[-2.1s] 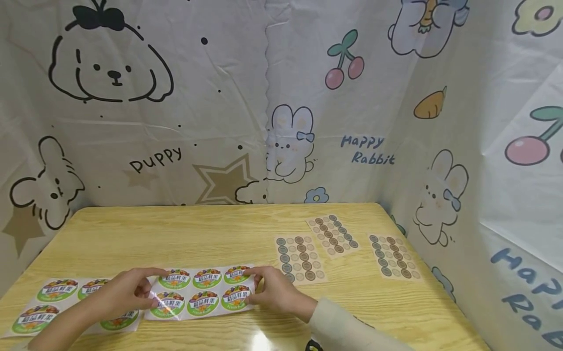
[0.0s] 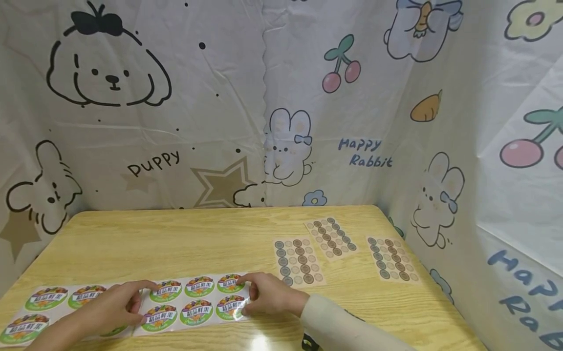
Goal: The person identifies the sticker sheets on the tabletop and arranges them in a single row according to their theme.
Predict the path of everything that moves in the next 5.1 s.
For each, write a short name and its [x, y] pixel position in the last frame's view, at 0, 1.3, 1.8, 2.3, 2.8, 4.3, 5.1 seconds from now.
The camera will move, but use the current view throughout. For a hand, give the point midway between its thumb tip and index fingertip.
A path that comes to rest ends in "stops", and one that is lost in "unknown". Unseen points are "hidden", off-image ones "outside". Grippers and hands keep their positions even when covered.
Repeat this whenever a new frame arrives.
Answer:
left hand: [159, 300] [159, 300] [160, 288] [182, 272] [193, 267] [232, 256] [248, 254]
right hand: [240, 294] [240, 293] [243, 286] [253, 275] [266, 272] [297, 255] [306, 251]

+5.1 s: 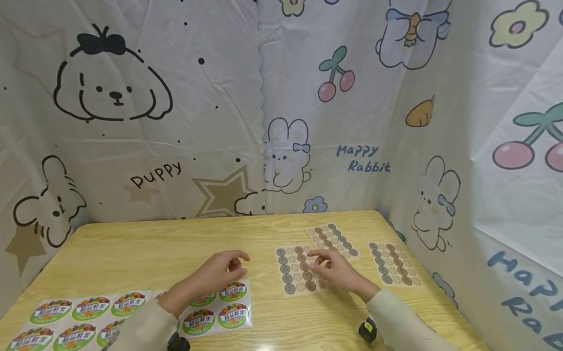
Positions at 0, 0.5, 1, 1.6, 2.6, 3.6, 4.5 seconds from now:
left hand: [250, 262] [258, 261] [268, 263] [275, 262] [284, 264] stops

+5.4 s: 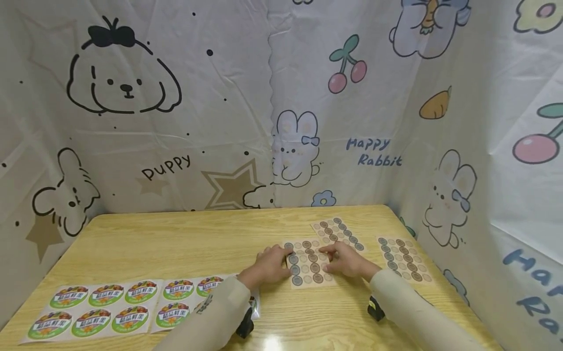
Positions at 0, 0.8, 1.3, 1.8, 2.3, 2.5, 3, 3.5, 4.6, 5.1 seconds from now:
beige sheet of round stickers: [309, 263] [308, 263] [309, 264] [309, 266] [307, 266] [307, 266] [304, 267] [301, 269] [292, 279] [290, 286]
left hand: [292, 259] [292, 257] [292, 258] [292, 259] [290, 260] [290, 260] [287, 260] [284, 261] [276, 272] [274, 279]
right hand: [320, 257] [320, 255] [319, 256] [318, 256] [317, 256] [317, 256] [315, 257] [311, 259] [304, 268] [302, 276]

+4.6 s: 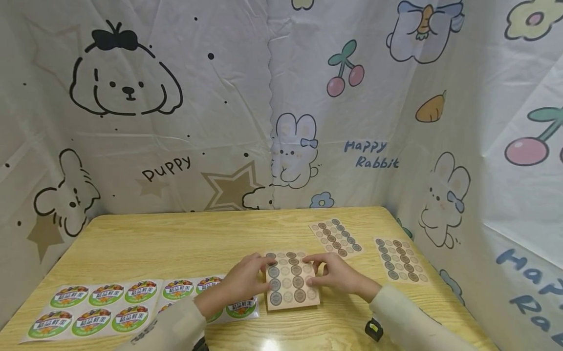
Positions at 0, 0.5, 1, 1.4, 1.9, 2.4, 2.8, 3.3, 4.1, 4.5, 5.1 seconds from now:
beige sheet of round stickers: [291, 279] [289, 286] [287, 290] [285, 291] stops
left hand: [275, 273] [273, 279] [270, 284] [269, 286] [268, 290] [267, 291] [266, 290] [266, 291] [266, 291] [266, 291] [270, 278]
right hand: [303, 269] [301, 276] [298, 280] [297, 282] [296, 285] [295, 285] [294, 285] [294, 286] [295, 286] [295, 285] [298, 280]

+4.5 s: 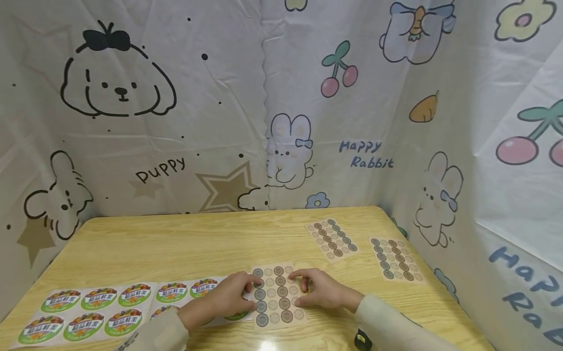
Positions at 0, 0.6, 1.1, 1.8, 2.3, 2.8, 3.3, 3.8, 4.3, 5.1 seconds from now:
beige sheet of round stickers: [333, 239] [333, 239] [333, 239] [333, 239] [333, 239] [333, 239] [332, 239] [319, 239] [300, 240] [295, 235]
left hand: [261, 292] [266, 279] [270, 271] [272, 263] [276, 260] [276, 256] [274, 254] [273, 252] [266, 247] [264, 242]
right hand: [291, 286] [294, 281] [303, 262] [317, 245] [325, 240] [334, 236] [342, 238] [328, 240] [311, 243] [305, 237]

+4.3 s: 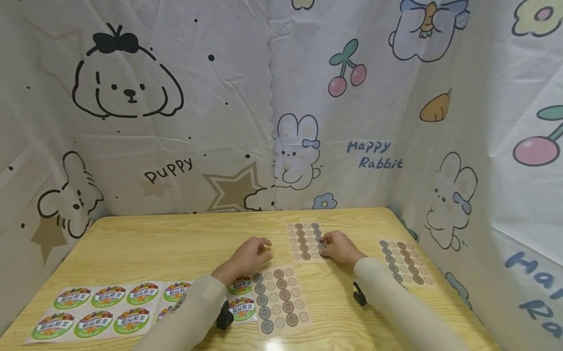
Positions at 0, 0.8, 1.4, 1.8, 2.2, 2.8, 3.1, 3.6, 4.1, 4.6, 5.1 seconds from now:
beige sheet of round stickers: [307, 242] [301, 236] [286, 238] stops
left hand: [272, 248] [270, 243] [272, 239] [271, 242] [270, 243] [271, 242] [271, 243] [271, 243] [271, 243] [270, 236] [270, 235]
right hand: [318, 244] [311, 239] [296, 240] [294, 239] [294, 241] [293, 240] [293, 239] [293, 240] [292, 239] [293, 232] [293, 231]

